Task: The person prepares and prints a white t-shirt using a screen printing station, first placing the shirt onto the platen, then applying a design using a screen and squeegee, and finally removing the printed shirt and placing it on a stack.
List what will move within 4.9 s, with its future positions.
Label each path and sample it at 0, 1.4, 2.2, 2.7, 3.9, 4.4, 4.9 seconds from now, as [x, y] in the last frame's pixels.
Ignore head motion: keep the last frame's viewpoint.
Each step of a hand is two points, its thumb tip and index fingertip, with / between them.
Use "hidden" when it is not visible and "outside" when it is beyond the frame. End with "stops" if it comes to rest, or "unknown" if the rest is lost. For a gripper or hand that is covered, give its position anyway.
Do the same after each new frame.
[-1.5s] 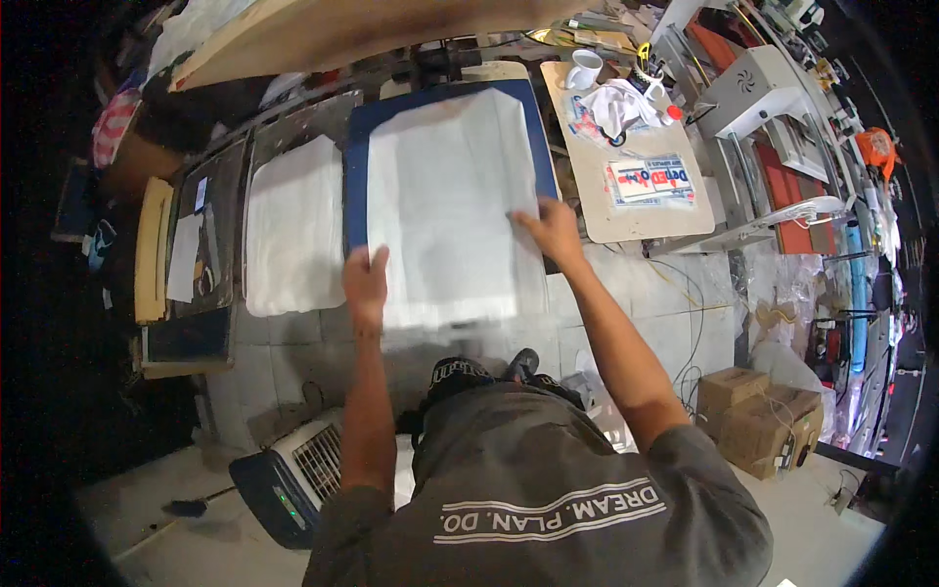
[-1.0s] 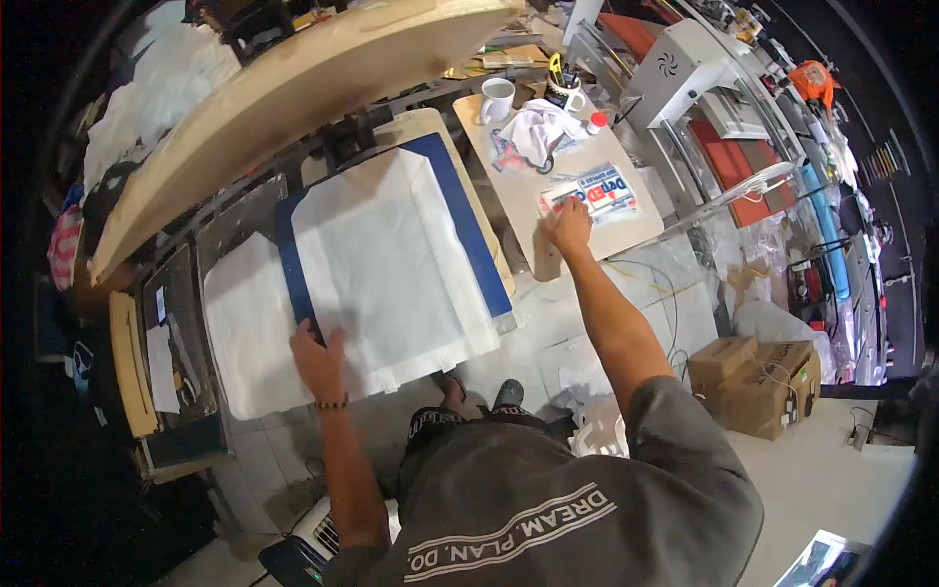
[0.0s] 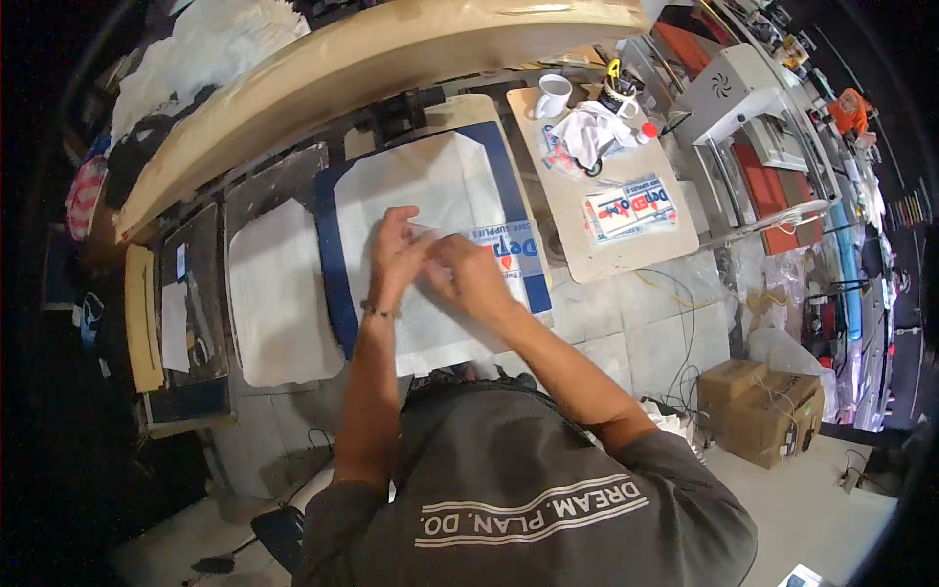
clear logo transfer film: [484, 252] [420, 251] [421, 265] hidden hidden hidden hidden
heat press lid with lever handle: [367, 73] [359, 71] [360, 157] [389, 252] [409, 274] [349, 359] [349, 359]
left hand: [433, 232]/[422, 216] [366, 80]/outside unknown
right hand: [429, 274]/[432, 255] [439, 276]/[433, 242] [437, 276]/[430, 244] [430, 308]/[426, 280] [445, 404]/[457, 395] [722, 446]/[715, 411] [769, 467]/[732, 366]

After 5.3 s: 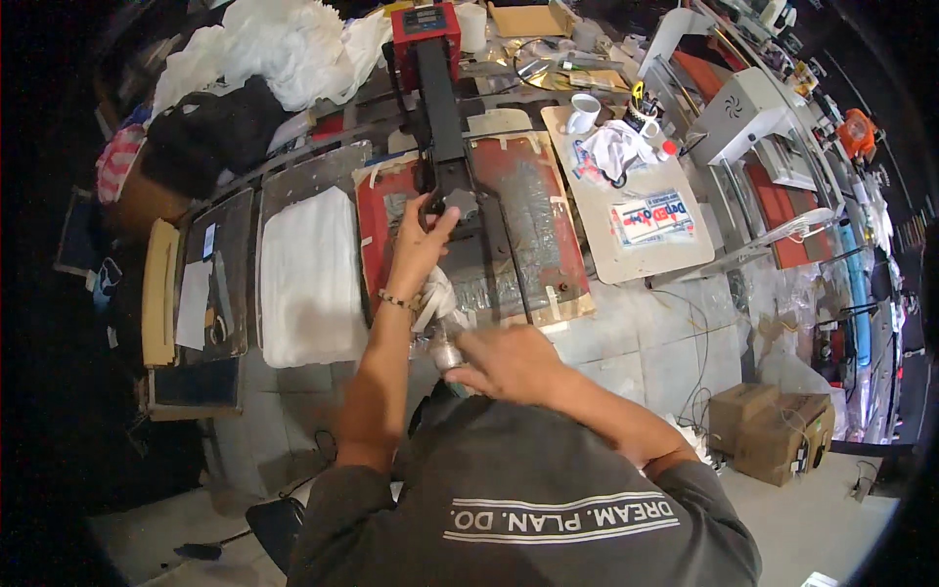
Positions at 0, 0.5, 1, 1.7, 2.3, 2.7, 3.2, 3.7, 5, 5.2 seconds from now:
white tote bag: [467, 236] [467, 236] [467, 236] [467, 236] [467, 236] [467, 236] [467, 236] [467, 236] [716, 393] [720, 503]
heat press lid with lever handle: [472, 232] [470, 237] [473, 237] [510, 231] [434, 64] stops
left hand: [454, 211]/[430, 196] [451, 208]/[435, 204] [452, 201]/[432, 207] [342, 202]/[331, 185] [550, 249]/[527, 217] [437, 247]/[422, 218] [456, 275]/[457, 275] [477, 292]/[476, 293] [628, 396]/[623, 386] [682, 485]/[687, 475]
right hand: [454, 373]/[473, 348] [453, 378]/[484, 368] [454, 378]/[484, 367] outside outside [512, 253]/[511, 223] [512, 258]/[513, 227] [509, 259]/[511, 227] [699, 442]/[702, 448] [681, 535]/[688, 537]

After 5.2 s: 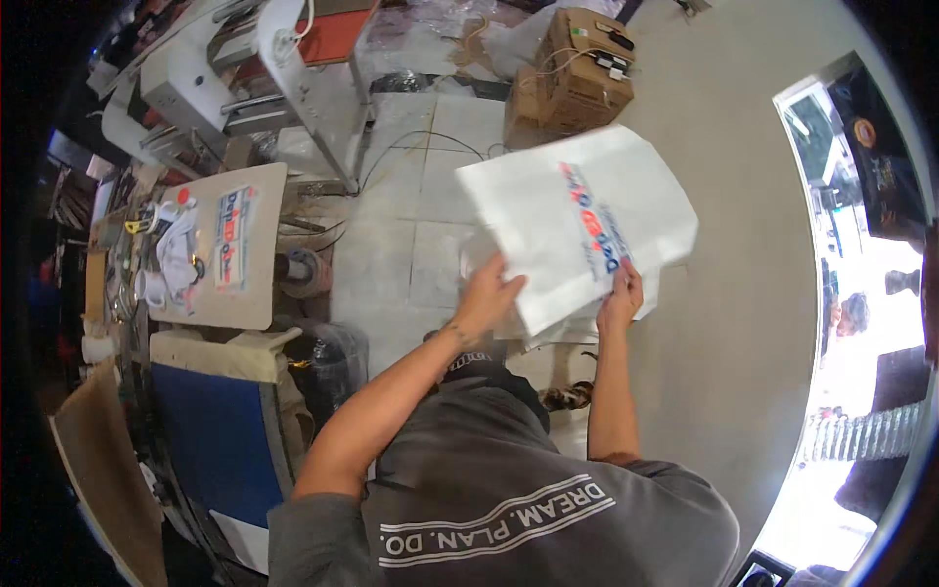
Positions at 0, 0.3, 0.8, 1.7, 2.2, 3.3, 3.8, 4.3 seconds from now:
white tote bag: [580, 223] [618, 256] [594, 261] hidden hidden hidden hidden hidden
white tote bag: [242, 543] [242, 543] [242, 543] [269, 539] [259, 558] [242, 436] [230, 448] [230, 448]
clear logo transfer film: [233, 235] [233, 235] [233, 235] [233, 235] [233, 235] [233, 238] [234, 237] [207, 451]
left hand: [523, 279]/[515, 264] [557, 318]/[555, 297] [299, 391]/[296, 385] [275, 518]/[280, 524] [257, 522]/[248, 521] [273, 503]/[268, 509] [262, 487]/[255, 490] [219, 451]/[210, 451]
right hand: [613, 268]/[622, 259] [608, 289]/[624, 285] [563, 258]/[569, 253] [282, 509]/[280, 506] [238, 508]/[257, 509] [247, 281]/[240, 258] [248, 261]/[254, 251] [232, 469]/[226, 459]

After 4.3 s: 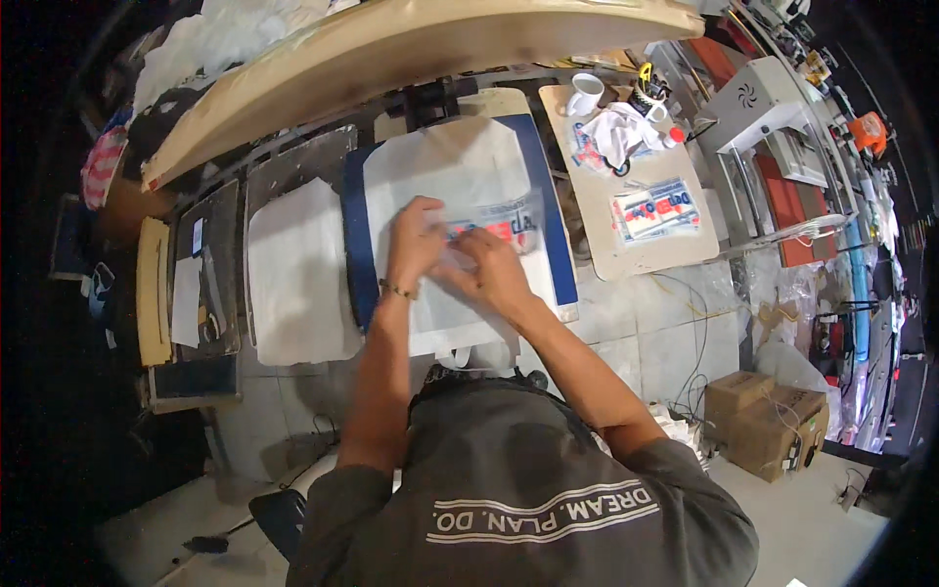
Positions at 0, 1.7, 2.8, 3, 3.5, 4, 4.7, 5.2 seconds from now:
clear logo transfer film: [481, 235] [458, 241] hidden hidden hidden hidden hidden hidden
heat press lid with lever handle: [403, 62] [389, 49] [470, 238] [477, 237] [459, 239] [466, 236] [448, 237] [443, 244]
right hand: [455, 264]/[460, 251] [464, 274]/[459, 254] [433, 398]/[462, 370] [429, 403]/[453, 375] [405, 396]/[434, 373] [420, 415]/[456, 392] [442, 425]/[471, 380] [444, 425]/[473, 380]

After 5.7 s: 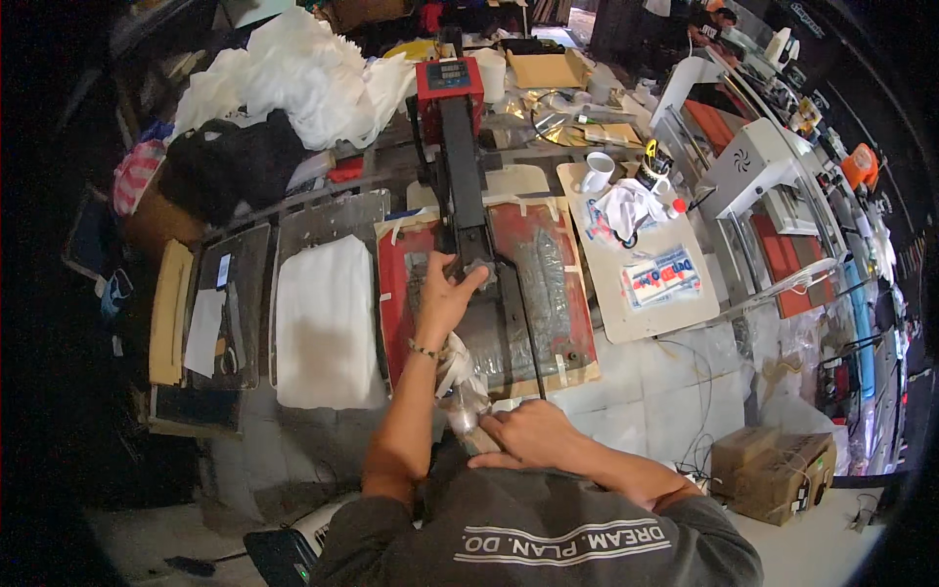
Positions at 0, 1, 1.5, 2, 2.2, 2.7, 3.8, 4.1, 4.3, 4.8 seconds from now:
heat press lid with lever handle: [484, 298] [484, 294] [481, 293] [482, 293] [482, 293] [483, 294] hidden hidden [464, 127] [464, 127]
left hand: [484, 270]/[455, 261] [485, 276]/[456, 264] [484, 277]/[456, 265] [484, 278]/[455, 266] [484, 277]/[454, 265] [487, 271]/[458, 261] [519, 322]/[506, 300] [518, 316]/[505, 289] [456, 310]/[441, 285] [456, 317]/[456, 313]

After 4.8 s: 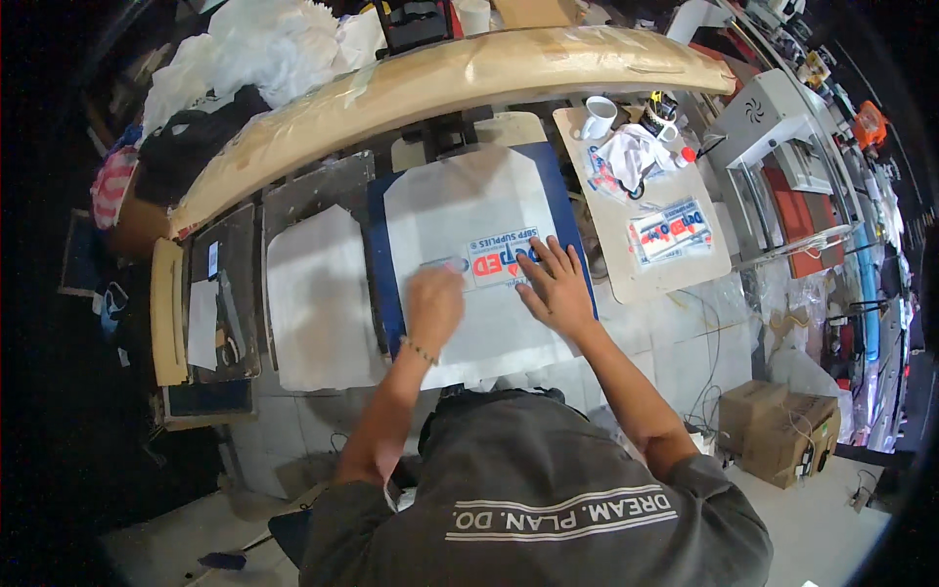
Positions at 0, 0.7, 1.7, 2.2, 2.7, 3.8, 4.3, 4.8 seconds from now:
white tote bag: [477, 264] [484, 266] [724, 438] [712, 530] [669, 512] hidden hidden hidden
white tote bag: [318, 299] [318, 299] [318, 299] hidden hidden [315, 308] [443, 370] [501, 322]
clear logo transfer film: [487, 261] [506, 284] hidden hidden hidden hidden hidden hidden
left hand: [452, 284]/[452, 279] [511, 312]/[510, 311] [701, 465]/[702, 452] [689, 523]/[689, 511] [631, 463]/[629, 454] [342, 296]/[341, 301] [508, 382]/[501, 373] [426, 360]/[416, 365]
right hand: [524, 287]/[525, 258] [562, 252]/[562, 238] [710, 459]/[702, 441] [691, 567]/[695, 561] [663, 523]/[658, 543] [459, 357]/[460, 353] [503, 348]/[494, 337] [549, 297]/[553, 284]

